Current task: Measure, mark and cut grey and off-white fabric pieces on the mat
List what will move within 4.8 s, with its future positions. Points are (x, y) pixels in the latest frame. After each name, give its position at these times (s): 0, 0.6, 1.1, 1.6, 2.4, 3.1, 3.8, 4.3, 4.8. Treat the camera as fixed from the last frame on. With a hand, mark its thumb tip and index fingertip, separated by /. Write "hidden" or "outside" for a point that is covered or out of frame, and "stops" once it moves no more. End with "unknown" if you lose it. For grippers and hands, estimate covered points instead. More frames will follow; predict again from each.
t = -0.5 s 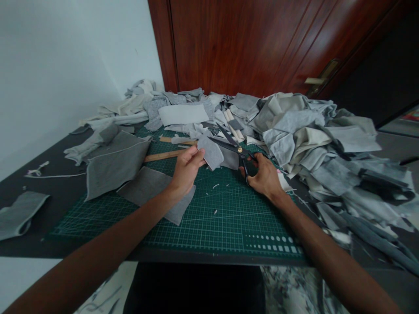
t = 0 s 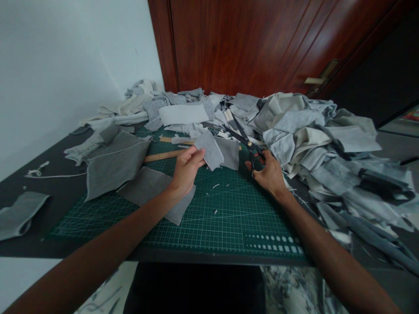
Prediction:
black tailor's scissors: (249, 144) (237, 153) (241, 149) (240, 150) (235, 155) stops
small light grey fabric piece: (210, 150) (211, 157) (216, 164) (213, 163) (206, 158) (205, 154) (209, 156) (212, 159) (211, 159)
left hand: (208, 150)/(210, 150) (216, 155)/(214, 148) (222, 160)/(223, 160) (217, 156)/(213, 157) (202, 146)/(199, 144) (204, 144)/(202, 144) (209, 149)/(207, 148) (212, 151)/(211, 150) (213, 151)/(211, 151)
right hand: (247, 163)/(255, 157) (239, 171)/(246, 164) (242, 169)/(248, 163) (241, 169)/(248, 164) (238, 172)/(246, 166) (239, 171)/(246, 165) (238, 170)/(247, 165) (242, 169)/(248, 165) (244, 167)/(250, 168)

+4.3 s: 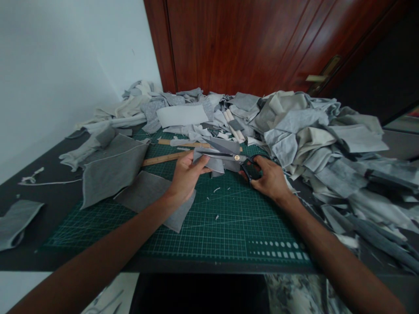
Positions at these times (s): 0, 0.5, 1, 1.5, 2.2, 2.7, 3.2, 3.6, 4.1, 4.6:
black tailor's scissors: (237, 158) (237, 159) (237, 158) (237, 158) (236, 158) (236, 158) (246, 149) (243, 152) (237, 162) (239, 162)
left hand: (213, 154)/(211, 153) (213, 154)/(211, 154) (213, 155)/(212, 154) (212, 155)/(212, 155) (212, 155)/(212, 154) (213, 155)/(212, 155) (212, 154)/(210, 155) (211, 152)/(208, 155) (207, 152)/(210, 156) (202, 149)/(205, 153)

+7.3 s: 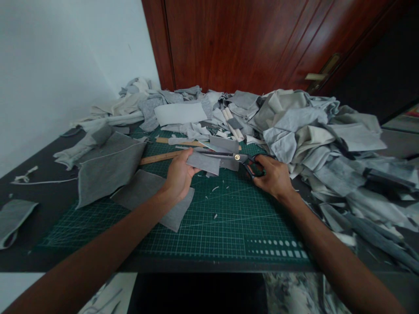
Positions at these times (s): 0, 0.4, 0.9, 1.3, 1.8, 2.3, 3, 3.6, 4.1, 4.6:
black tailor's scissors: (237, 157) (235, 160) (235, 159) (235, 159) (234, 159) (235, 158) (234, 158) (243, 151) (241, 152) (246, 154)
right hand: (251, 167)/(252, 166) (251, 168)/(252, 167) (250, 169)/(251, 168) (250, 168)/(251, 169) (250, 168)/(251, 170) (250, 173)/(251, 172) (252, 173)/(251, 172) (249, 168)/(254, 169) (247, 170)/(252, 167) (244, 174)/(253, 168)

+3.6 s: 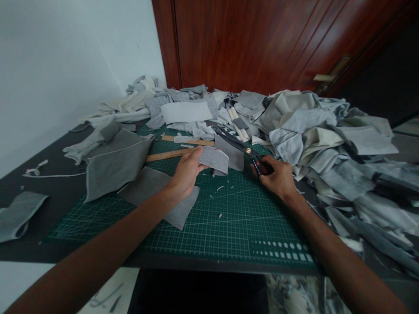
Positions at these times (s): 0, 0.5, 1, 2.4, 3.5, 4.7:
black tailor's scissors: (248, 151) (247, 152) (252, 154) (245, 161) (243, 167) (242, 169)
small light grey fabric piece: (214, 160) (213, 157) (209, 157) (222, 163) (222, 169) (222, 169)
left hand: (205, 146)/(212, 151) (206, 141)/(210, 153) (201, 140)/(206, 151) (219, 153)/(213, 150) (218, 160)/(210, 162) (215, 159)/(209, 162)
right hand: (254, 168)/(259, 170) (252, 170)/(258, 167) (249, 174)/(258, 168) (250, 182)/(256, 175) (247, 186)/(255, 180) (245, 190)/(259, 185)

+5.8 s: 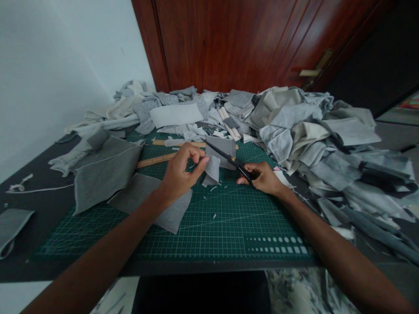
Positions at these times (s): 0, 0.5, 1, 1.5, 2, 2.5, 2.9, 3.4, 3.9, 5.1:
black tailor's scissors: (234, 162) (236, 157) (234, 161) (241, 148) (241, 148) (239, 152) (244, 150) (243, 158) (231, 170) (227, 174)
small light grey fabric piece: (212, 170) (206, 163) (210, 173) (215, 191) (216, 196) (233, 197) (213, 175) (195, 158) (192, 159) (189, 158)
left hand: (205, 159)/(196, 164) (202, 151)/(193, 153) (207, 155)/(188, 171) (211, 164)/(204, 174) (210, 188)/(225, 188) (224, 200)/(227, 195) (210, 170)/(214, 174) (194, 143)/(196, 148) (196, 142)/(183, 146) (192, 144)/(191, 148)
right hand: (236, 185)/(250, 181) (235, 182)/(248, 177) (234, 184)/(245, 178) (239, 175)/(246, 174) (238, 176)/(246, 174) (237, 178)/(244, 174) (243, 175)/(244, 173) (264, 171)/(248, 188) (260, 171)/(242, 201) (253, 179)/(240, 204)

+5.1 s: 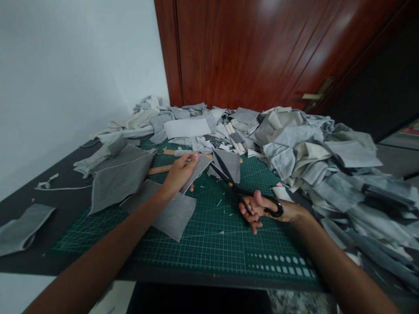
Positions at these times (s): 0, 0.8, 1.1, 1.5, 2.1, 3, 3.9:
black tailor's scissors: (232, 187) (229, 186) (226, 185) (224, 186) stops
left hand: (201, 156)/(200, 159) (208, 167)/(197, 163) (209, 167)/(197, 164) (205, 166)/(195, 162) (204, 165)/(193, 162) (202, 158)/(202, 157) (205, 161)/(202, 165)
right hand: (257, 193)/(243, 216) (250, 194)/(240, 216) (245, 194)/(236, 215) (240, 197)/(236, 213) (236, 200)/(239, 212) stops

